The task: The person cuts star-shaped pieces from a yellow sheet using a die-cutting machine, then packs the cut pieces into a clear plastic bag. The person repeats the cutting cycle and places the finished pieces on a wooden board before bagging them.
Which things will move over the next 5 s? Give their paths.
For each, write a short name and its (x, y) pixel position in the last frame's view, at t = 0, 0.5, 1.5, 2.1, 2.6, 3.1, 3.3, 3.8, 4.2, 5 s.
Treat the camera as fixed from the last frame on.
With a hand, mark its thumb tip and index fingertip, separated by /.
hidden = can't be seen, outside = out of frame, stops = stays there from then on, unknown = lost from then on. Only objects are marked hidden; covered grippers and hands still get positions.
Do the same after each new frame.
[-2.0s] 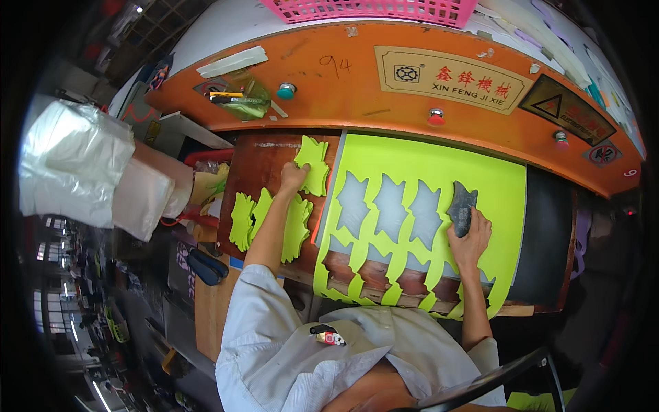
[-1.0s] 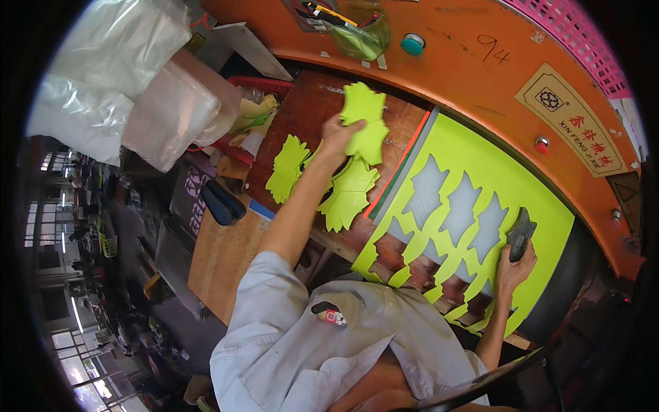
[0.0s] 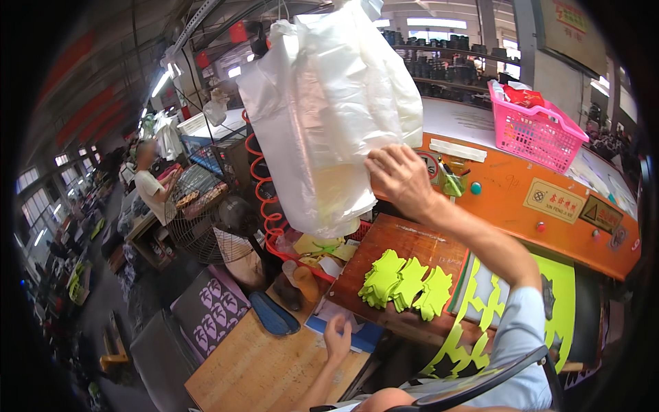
clear plastic bag: hidden hidden (275, 397) outside outside outside (251, 410) (244, 387) (260, 395) (275, 398)
left hand: (347, 323)/(341, 317) (342, 365)/(340, 363) (304, 360)/(300, 348) (249, 401)/(239, 399) (274, 407)/(276, 403) outside outside outside outside outside
right hand: (376, 172)/(368, 157) (382, 160)/(392, 157) (293, 367)/(286, 346) (286, 398)/(289, 398) (284, 400)/(288, 400) (285, 400)/(288, 398) (287, 393)/(283, 384) (323, 377)/(315, 373) (326, 363)/(324, 367) (332, 383)/(334, 382)

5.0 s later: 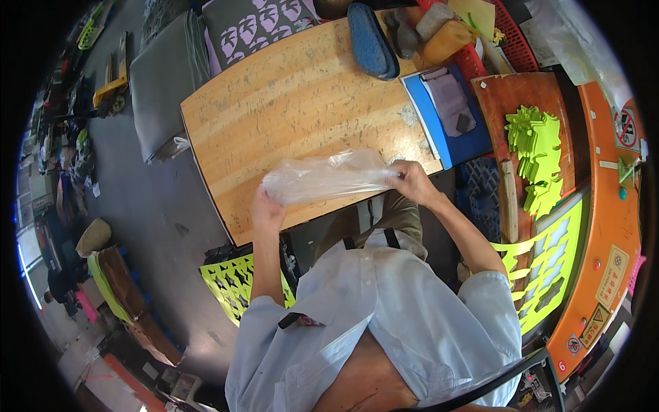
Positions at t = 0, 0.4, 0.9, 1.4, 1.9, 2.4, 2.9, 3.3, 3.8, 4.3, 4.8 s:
stack of yellow star-shaped pieces: (532, 131) (532, 131) (532, 131) (532, 131) (532, 131) (529, 130) (530, 127) (530, 129) (544, 118) (531, 119) (530, 113)
clear plastic bag: (329, 177) (348, 166) (346, 161) (332, 158) (331, 154) (341, 157) (350, 159) stops
left hand: (264, 185)/(272, 180) (282, 168)/(292, 168) (309, 174)/(301, 164) (326, 182)/(313, 156) (400, 142)/(397, 121) (526, 133)/(511, 110) (522, 134)/(498, 99) (520, 142)/(498, 95) (525, 132)/(539, 89) (519, 137)/(530, 94) (518, 135)/(528, 90)
right hand: (386, 175)/(385, 172) (400, 143)/(410, 135) (361, 158)/(359, 143) (362, 156)/(361, 143) (548, 128)/(548, 132) (533, 116)/(525, 125) (537, 117)/(525, 123) (538, 122)/(525, 116) (549, 118)/(542, 102) (538, 107)/(538, 103) (539, 101)/(538, 98)

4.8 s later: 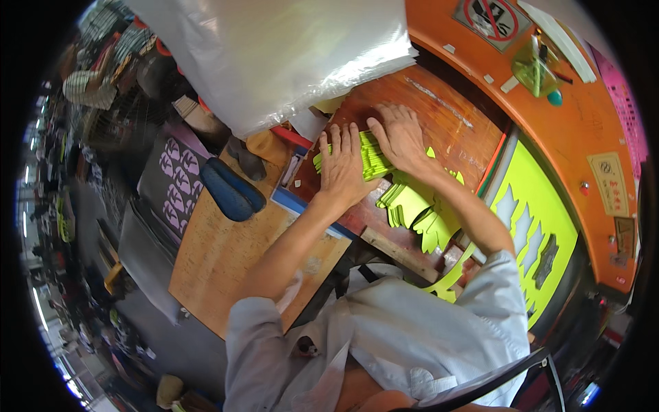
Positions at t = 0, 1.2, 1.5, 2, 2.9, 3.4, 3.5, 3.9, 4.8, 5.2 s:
stack of yellow star-shaped pieces: (362, 156) (320, 210) (279, 290) (276, 292) (274, 286) stops
stack of yellow star-shaped pieces: (410, 201) (410, 201) (410, 201) (410, 201) (414, 182) (404, 179) (402, 178) (401, 184) (358, 191) (375, 182)
stack of yellow star-shaped pieces: (441, 220) (441, 220) (441, 220) (441, 220) (444, 206) (434, 206) (433, 205) (435, 209) (440, 185) (440, 185)
left hand: (377, 176)/(351, 126) (337, 229)/(299, 197) (281, 298)/(268, 276) (281, 299)/(278, 278) (411, 180)/(394, 158) (409, 178)/(399, 167) (408, 177)/(402, 163) (410, 184)/(407, 172) (340, 204)/(317, 159) (360, 181)/(351, 166)
right hand: (365, 129)/(372, 115) (337, 184)/(339, 156) (297, 295)/(295, 277) (320, 292)/(323, 289) (440, 211)/(463, 203) (430, 211)/(443, 216) (428, 211)/(440, 216) (434, 207)/(431, 213) (366, 209)/(377, 179) (374, 203)/(383, 162)

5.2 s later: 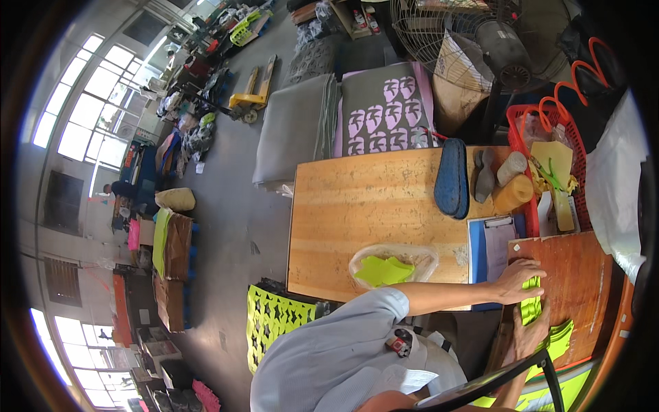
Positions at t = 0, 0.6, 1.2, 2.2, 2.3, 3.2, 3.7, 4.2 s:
stack of yellow star-shaped pieces: (531, 299) (494, 305) (386, 273) (376, 266) stops
stack of yellow star-shaped pieces: (558, 340) (558, 340) (558, 340) (546, 345) (546, 343) (537, 317) (534, 321) (534, 332)
left hand: (535, 291)/(539, 275) (480, 307)/(489, 270) (371, 273)/(367, 264) (528, 349)/(539, 328) (535, 349)/(543, 329) (546, 307)/(553, 285) (537, 316)/(552, 291) (535, 328)/(554, 297)
right hand: (520, 311)/(552, 295) (483, 322)/(501, 303) (392, 275)/(406, 264) (547, 345)/(539, 353) (547, 344)/(538, 353) (525, 330)/(550, 331) (518, 333)/(549, 336) (519, 339)/(543, 335)

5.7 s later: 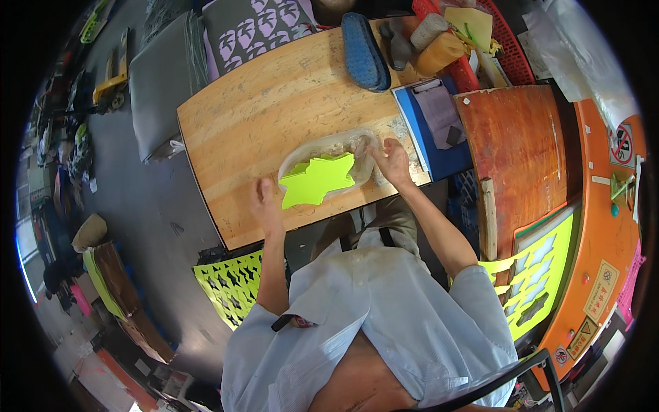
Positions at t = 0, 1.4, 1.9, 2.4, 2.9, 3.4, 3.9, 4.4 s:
stack of yellow star-shaped pieces: (317, 179) (309, 184) (317, 186) (308, 194) (304, 188) (304, 196) (303, 183) (298, 173)
clear plastic bag: (327, 168) (316, 175) (311, 178) (313, 178) (311, 175) (311, 178) (312, 170) (311, 166)
left hand: (275, 183)/(263, 178) (282, 188)/(289, 186) (259, 191)/(272, 188) (284, 174)/(292, 176) (303, 198)/(309, 190) (283, 174)/(294, 165) (299, 177)/(304, 164) (316, 209)/(313, 211)
right hand: (363, 151)/(378, 145) (341, 163)/(341, 173) (360, 155)/(350, 164) (327, 159)/(323, 169) (325, 181)/(321, 186) (311, 179)/(303, 175) (304, 190)/(297, 182) (318, 147)/(316, 139)

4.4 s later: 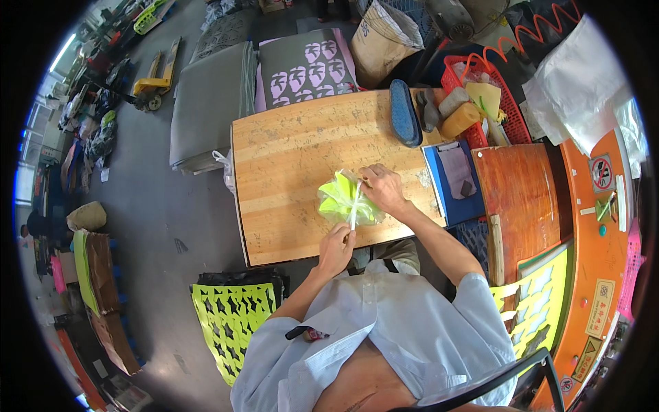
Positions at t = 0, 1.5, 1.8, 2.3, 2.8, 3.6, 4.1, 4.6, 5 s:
left hand: (355, 232)/(351, 235) (344, 225)/(344, 216) (343, 201)/(348, 190) (332, 204)/(332, 198) (311, 197)/(309, 188) (315, 196)/(312, 179) (317, 198)/(311, 178) (324, 206)/(313, 186) (334, 202)/(335, 198)
right hand: (364, 180)/(364, 173) (368, 195)/(366, 182) (366, 204)/(369, 194) (379, 209)/(378, 206) (340, 206)/(344, 187) (339, 194)/(333, 190) (345, 220)/(339, 188) (365, 240)/(367, 222) (374, 192)/(373, 200)

